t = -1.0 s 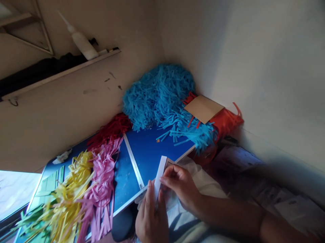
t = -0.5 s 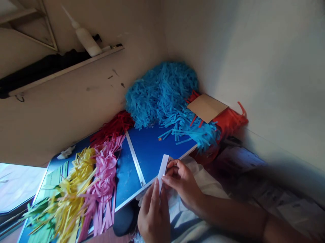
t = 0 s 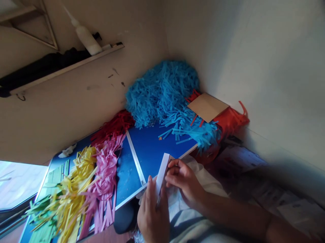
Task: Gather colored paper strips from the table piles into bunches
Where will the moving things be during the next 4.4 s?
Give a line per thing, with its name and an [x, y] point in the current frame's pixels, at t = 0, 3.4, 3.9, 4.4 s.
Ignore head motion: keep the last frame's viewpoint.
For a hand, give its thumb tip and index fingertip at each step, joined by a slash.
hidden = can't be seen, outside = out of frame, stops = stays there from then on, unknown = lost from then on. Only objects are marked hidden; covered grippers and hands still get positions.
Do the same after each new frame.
left hand: [160, 188]/[151, 178] [158, 215]/[158, 210] unknown
right hand: [165, 177]/[170, 167] [172, 189]/[173, 185] unknown

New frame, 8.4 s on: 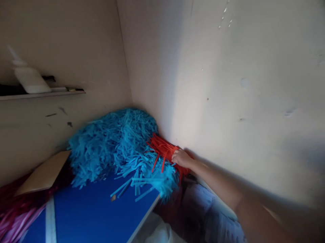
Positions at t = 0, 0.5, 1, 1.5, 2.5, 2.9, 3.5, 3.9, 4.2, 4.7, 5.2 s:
orange fringed paper sheet: [170, 153] [172, 153] [160, 146] [80, 226] outside outside outside outside outside outside outside
right hand: [172, 161]/[172, 164] [176, 147]/[173, 148] [140, 129]/[136, 131] [46, 209]/[33, 222] unknown

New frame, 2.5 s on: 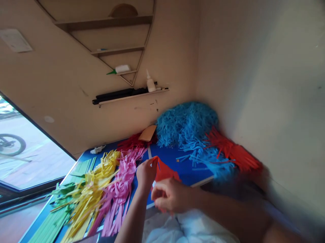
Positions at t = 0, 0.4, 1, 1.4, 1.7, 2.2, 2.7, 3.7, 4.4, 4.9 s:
orange fringed paper sheet: [165, 173] [164, 170] [153, 178] [172, 176] [170, 173] [169, 177] [168, 177] [168, 175] stops
left hand: [156, 158]/[158, 158] [152, 164]/[155, 163] [145, 191]/[148, 185] [166, 187]/[173, 182] [167, 185]/[173, 182] [160, 176]/[162, 178] [161, 174]/[161, 180] [161, 176]/[165, 177] [165, 176]/[167, 176] [162, 173]/[162, 179]
right hand: [158, 194]/[154, 195] [156, 173]/[153, 174] [155, 175]/[154, 167] [195, 162]/[194, 164] [181, 188]/[174, 179] [178, 171]/[178, 174] [177, 171]/[179, 174] [181, 177]/[175, 174] [177, 178]/[176, 175] [176, 169]/[180, 171]

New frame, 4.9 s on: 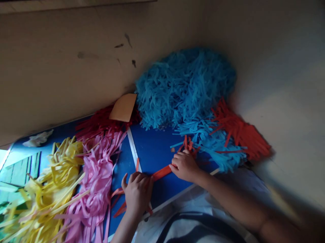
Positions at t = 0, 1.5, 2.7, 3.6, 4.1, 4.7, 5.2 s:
left hand: [151, 176]/[151, 182] [149, 184]/[152, 184] [150, 179]/[157, 178] [156, 177]/[159, 178] [150, 184]/[156, 182] [154, 179]/[157, 178] [159, 179]/[166, 178]
right hand: [170, 165]/[176, 167] [174, 169]/[175, 170] [175, 169]/[177, 167] [162, 174]/[164, 172] [173, 169]/[176, 170] [175, 167]/[176, 166] [167, 171]/[170, 173]

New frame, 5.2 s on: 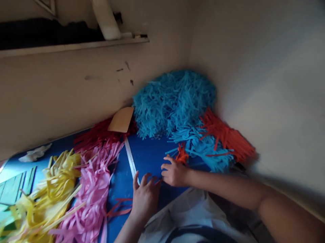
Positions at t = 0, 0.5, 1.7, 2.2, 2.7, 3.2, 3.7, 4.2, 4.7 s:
orange fringed paper sheet: [160, 180] [155, 198] [153, 219] [146, 210] [147, 222] [148, 223] [151, 225] [150, 217] [153, 222]
left hand: [156, 185]/[162, 184] [151, 205]/[157, 201] [149, 210]/[152, 207] unknown

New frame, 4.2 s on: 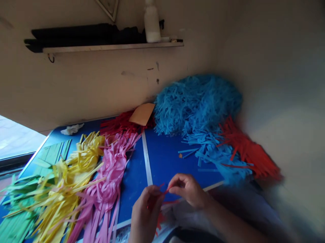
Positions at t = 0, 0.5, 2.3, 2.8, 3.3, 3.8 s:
orange fringed paper sheet: [162, 202] [166, 206] [157, 212] [163, 215] [172, 218] [169, 219]
thin white ribbon: hidden hidden [188, 214] [231, 184] [185, 182] [170, 200]
left hand: [163, 195]/[161, 191] [167, 203]/[170, 202] [176, 228]/[172, 237] unknown
right hand: [166, 190]/[168, 189] [172, 194]/[172, 197] [202, 204]/[201, 203] [313, 141]/[313, 140] [191, 183]/[187, 188] [171, 196]/[172, 207]

